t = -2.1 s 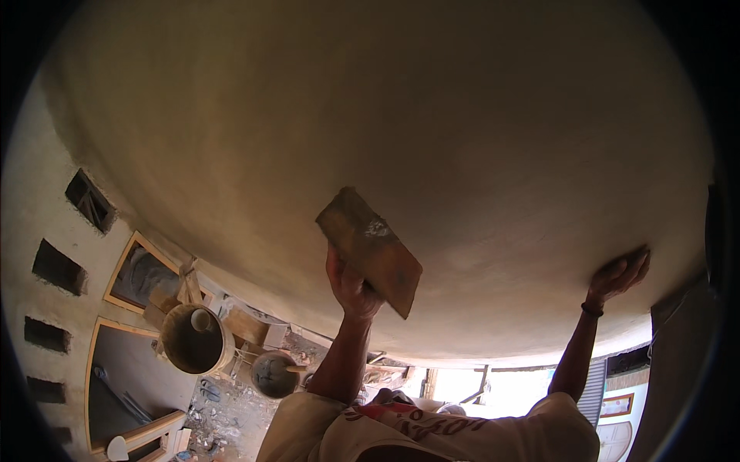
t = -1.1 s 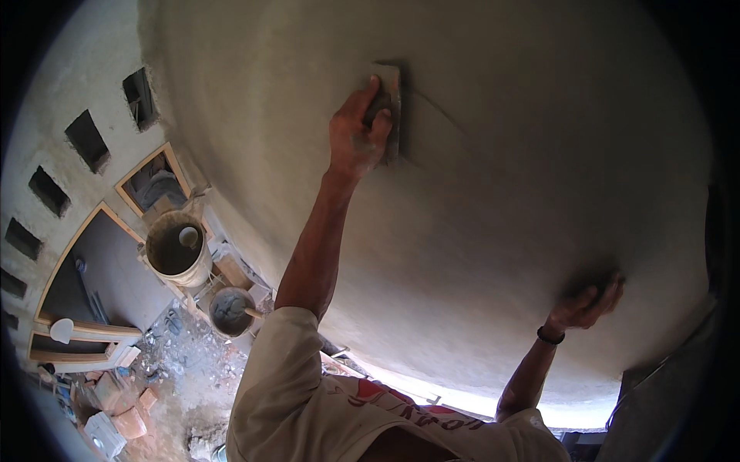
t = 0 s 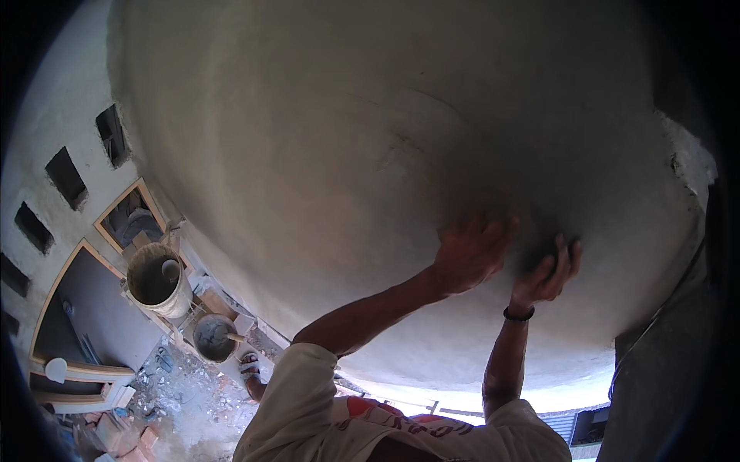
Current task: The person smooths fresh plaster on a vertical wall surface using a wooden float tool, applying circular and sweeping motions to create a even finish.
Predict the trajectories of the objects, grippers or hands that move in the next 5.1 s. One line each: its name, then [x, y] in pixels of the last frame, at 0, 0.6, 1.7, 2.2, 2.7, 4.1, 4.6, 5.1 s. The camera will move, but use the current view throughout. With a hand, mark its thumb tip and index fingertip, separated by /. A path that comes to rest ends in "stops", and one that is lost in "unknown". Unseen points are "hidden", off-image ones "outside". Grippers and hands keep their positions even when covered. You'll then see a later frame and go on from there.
rectangular plastering trowel: [497, 225] [329, 126] [505, 155] [328, 185] [501, 281] [415, 240] [436, 193] outside
small gray sponge pad: [547, 261] [583, 289] [599, 305] stops
left hand: [494, 246]/[508, 211] [323, 119]/[309, 97] [493, 178]/[512, 136] [326, 176]/[314, 153] [493, 285]/[510, 248] [397, 225]/[421, 211] [382, 159]/[436, 163] unknown
right hand: [555, 259]/[565, 243] [584, 287]/[599, 272] [605, 300]/[619, 290] [605, 297]/[618, 287] [604, 298]/[616, 286] [603, 300]/[613, 286] [602, 302]/[612, 291] [600, 303]/[610, 293]

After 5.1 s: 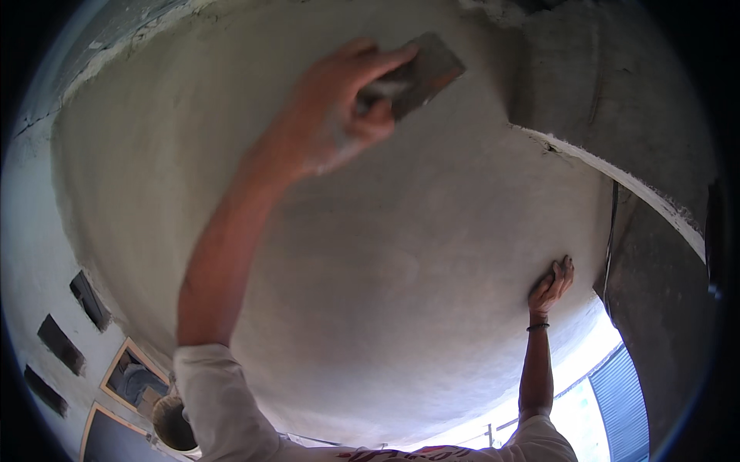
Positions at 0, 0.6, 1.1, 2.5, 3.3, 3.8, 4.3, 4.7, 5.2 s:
rectangular plastering trowel: [407, 83] [460, 46] [461, 48] [484, 81] [371, 10] [342, 147] [350, 73] outside [336, 142]
small gray sponge pad: [552, 278] [548, 285] [552, 286] [552, 292] [552, 292] [552, 290] [555, 296] stops
left hand: [368, 107]/[405, 58] [452, 55]/[477, 51] [436, 56]/[472, 40] [464, 88]/[490, 79] [358, 16]/outside [315, 156]/[365, 122] [328, 78]/[375, 56] [331, 21]/outside [310, 142]/[352, 115]
right hand: [552, 275]/[557, 261] [551, 280]/[557, 266] [556, 281]/[563, 268] [558, 286]/[565, 274] [556, 286]/[564, 274] [556, 285]/[565, 273] [560, 290]/[569, 279] stops

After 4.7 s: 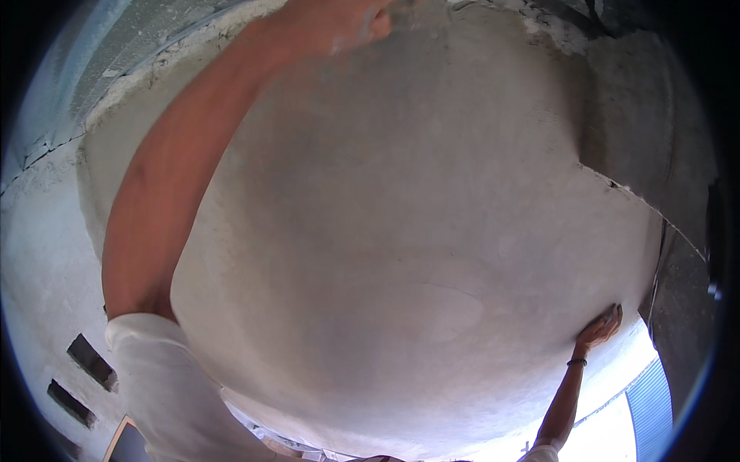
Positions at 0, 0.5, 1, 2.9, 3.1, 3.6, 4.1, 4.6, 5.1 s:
rectangular plastering trowel: [399, 16] [399, 191] [366, 135] [529, 123] [459, 259] [245, 101] [244, 69] [221, 80] [258, 229]
left hand: [379, 45]/[420, 9] [368, 190]/[416, 160] [331, 140]/[380, 111] [523, 143]/[533, 130] [464, 278]/[479, 265] [227, 124]/[256, 70] [230, 90]/[246, 56] [211, 98]/[226, 53] [239, 234]/[249, 203]

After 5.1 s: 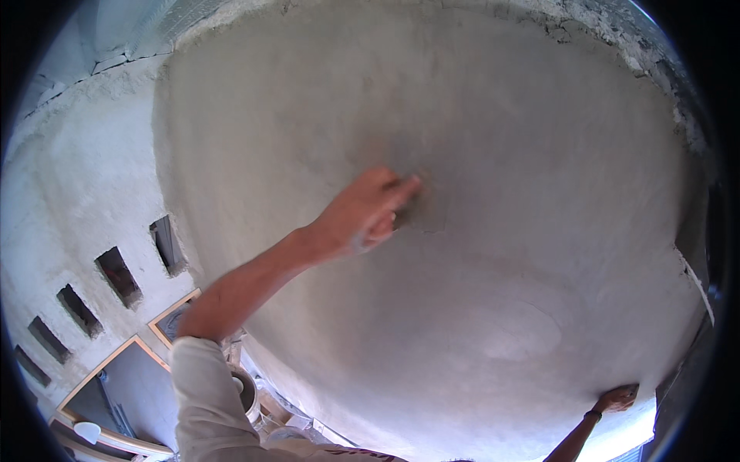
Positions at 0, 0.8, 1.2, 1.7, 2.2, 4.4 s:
rectangular plastering trowel: [410, 203] [413, 82] [392, 80] [424, 113] [535, 143] hidden
left hand: [384, 201]/[409, 172] [418, 105]/[429, 82] [412, 74]/[408, 57] [433, 111]/[443, 90] [532, 131]/[535, 110] [642, 166]/[641, 143]

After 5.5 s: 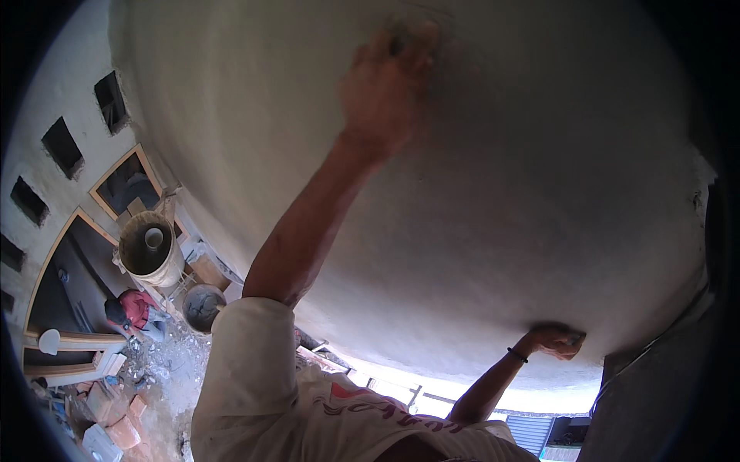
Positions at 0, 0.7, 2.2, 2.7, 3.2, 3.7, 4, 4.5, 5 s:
rectangular plastering trowel: [413, 55] [316, 129] [369, 122] [301, 87] [267, 70] [289, 47] outside outside [280, 83]
small gray sponge pad: [567, 340] [567, 336] [570, 334] [570, 333] [573, 333] [571, 332] [569, 329] [570, 329] [572, 319]
left hand: [423, 65]/[431, 34] [310, 119]/[302, 97] [366, 143]/[377, 113] [304, 87]/[304, 59] [262, 54]/[258, 38] [301, 39]/[301, 19] [335, 5]/outside outside [277, 65]/[270, 47]
right hand: [573, 338]/[582, 336] [573, 335]/[584, 332] [576, 329]/[589, 329] [576, 328]/[589, 328] [579, 329]/[592, 329] [573, 328]/[588, 326] [573, 325]/[587, 323] [575, 325]/[588, 324] [574, 315]/[590, 315]

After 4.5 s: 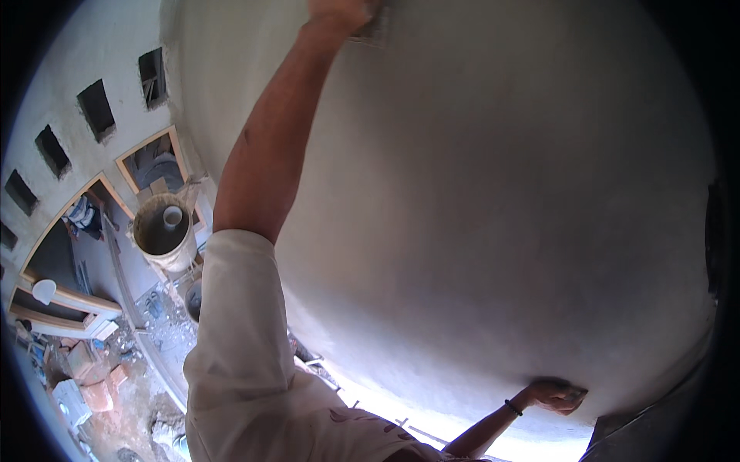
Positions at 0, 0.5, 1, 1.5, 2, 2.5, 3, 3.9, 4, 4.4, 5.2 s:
rectangular plastering trowel: [372, 16] [345, 110] [382, 108] [428, 134] [372, 202] [316, 167] [273, 141] [275, 40] [255, 55] [268, 72] [353, 142]
small gray sponge pad: [569, 396] [573, 388] [580, 387] [587, 358] [584, 359] [577, 357] [568, 342] [567, 323] [566, 321] [557, 314] [576, 333]
left hand: outside [346, 90]/[340, 68] [387, 108]/[385, 80] [427, 166]/[451, 130] [371, 219]/[384, 189] [325, 177]/[325, 151] [270, 133]/[265, 115] [280, 33]/[283, 17] [249, 36]/[250, 24] [272, 71]/[270, 51] [356, 149]/[365, 117]
right hand: [574, 394]/[585, 393] [576, 386]/[590, 386] [586, 382]/[599, 382] [591, 351]/[606, 354] [590, 352]/[604, 354] [583, 349]/[599, 350] [581, 337]/[603, 338] [574, 308]/[597, 316] [572, 306]/[596, 316] [556, 300]/[586, 310] [575, 320]/[599, 329]

